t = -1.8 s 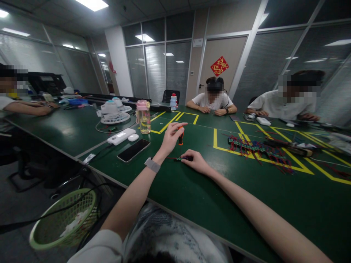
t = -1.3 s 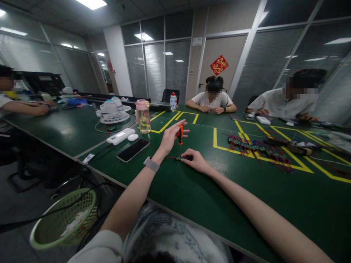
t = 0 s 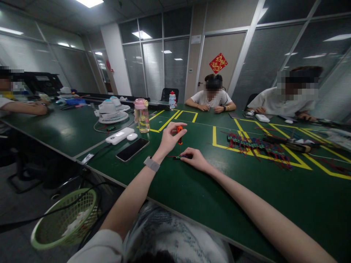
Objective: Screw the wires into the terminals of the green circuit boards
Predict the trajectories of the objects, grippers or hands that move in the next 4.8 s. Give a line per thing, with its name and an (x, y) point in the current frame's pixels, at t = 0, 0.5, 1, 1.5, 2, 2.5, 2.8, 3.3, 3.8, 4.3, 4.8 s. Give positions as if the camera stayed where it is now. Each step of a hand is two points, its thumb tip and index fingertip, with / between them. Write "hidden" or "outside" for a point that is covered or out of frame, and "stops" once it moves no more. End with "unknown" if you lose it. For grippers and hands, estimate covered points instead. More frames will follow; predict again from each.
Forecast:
orange and black screwdriver: (180, 136) (182, 136) (181, 135) (180, 136) (179, 136) (181, 135) (181, 135) (180, 134) (179, 135) (169, 133) (174, 151)
left hand: (185, 130)/(187, 124) (185, 129)/(188, 124) (182, 127)/(187, 122) (183, 128)/(185, 123) (183, 128)/(184, 125) (182, 127)/(186, 122) (183, 129)/(186, 124) (182, 127)/(185, 122) (183, 129)/(183, 123) (167, 120)/(169, 114) (177, 160)/(178, 156)

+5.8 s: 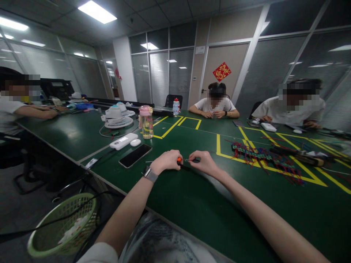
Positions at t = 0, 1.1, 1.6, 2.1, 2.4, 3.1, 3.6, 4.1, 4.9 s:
orange and black screwdriver: (179, 160) (172, 141) stops
green circuit board with red and black wires: (186, 161) hidden hidden (312, 208) (312, 208) (319, 208) (312, 209) stops
left hand: (179, 167)/(182, 163) (177, 138)/(181, 138) (175, 140)/(180, 139) stops

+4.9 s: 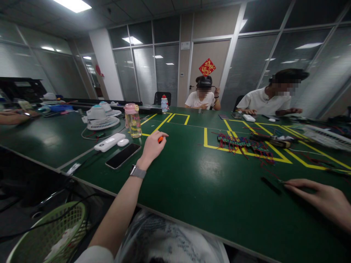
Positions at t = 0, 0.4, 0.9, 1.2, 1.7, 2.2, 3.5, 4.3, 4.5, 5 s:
green circuit board with red and black wires: (281, 182) (271, 180) (267, 182) stops
right hand: (289, 188)/(286, 186) (277, 184)/(277, 185) (273, 185)/(275, 187) (273, 185)/(275, 187) (273, 186)/(276, 188) (274, 189)/(277, 191) (272, 186)/(275, 188) (273, 188)/(272, 186) stops

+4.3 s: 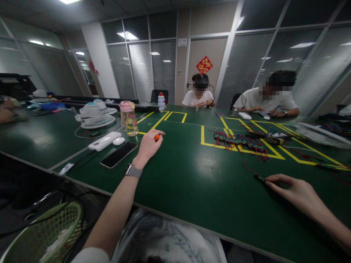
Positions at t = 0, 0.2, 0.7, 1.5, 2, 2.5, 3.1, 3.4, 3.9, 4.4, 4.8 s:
right hand: (267, 183)/(266, 182) (267, 182)/(265, 181) (266, 183)/(263, 181) (275, 189)/(262, 182) (272, 187)/(263, 183) (269, 186)/(263, 182) (264, 180)/(264, 182) (266, 182)/(263, 182) (270, 186)/(264, 183) stops

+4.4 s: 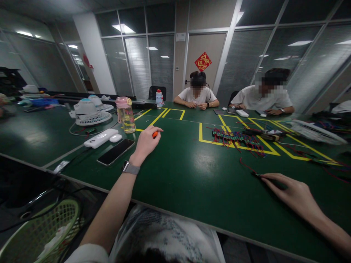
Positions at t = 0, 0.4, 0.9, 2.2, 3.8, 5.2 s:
green circuit board with red and black wires: (257, 175) (257, 175) (257, 175) (290, 153) hidden (259, 143)
right hand: (265, 182)/(261, 177) (265, 182)/(262, 177) (265, 182)/(262, 179) (292, 156)/(302, 156) unknown

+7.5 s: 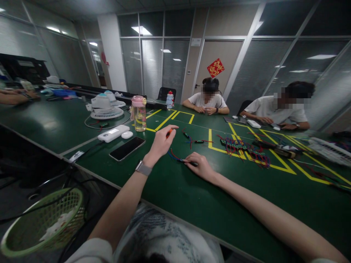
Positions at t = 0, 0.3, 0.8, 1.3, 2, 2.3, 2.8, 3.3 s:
orange and black screwdriver: (168, 134) (169, 134) (168, 134) (178, 143) (181, 149) (182, 150) (182, 152) (178, 150)
green circuit board with red and blue wires: (183, 161) (183, 161) (180, 167) (175, 174) stops
left hand: (175, 131)/(179, 127) (176, 132)/(179, 129) (176, 130)/(179, 129) (178, 128)/(178, 137) (182, 134)/(182, 145) (184, 136)/(184, 146) (188, 141)/(191, 140) (183, 140)/(185, 137)
right hand: (186, 164)/(183, 165) (186, 164)/(184, 164) (183, 171)/(180, 172) (177, 180)/(175, 176) (177, 180)/(175, 174) (177, 180)/(175, 174) (177, 178)/(175, 177) (179, 178)/(174, 175)

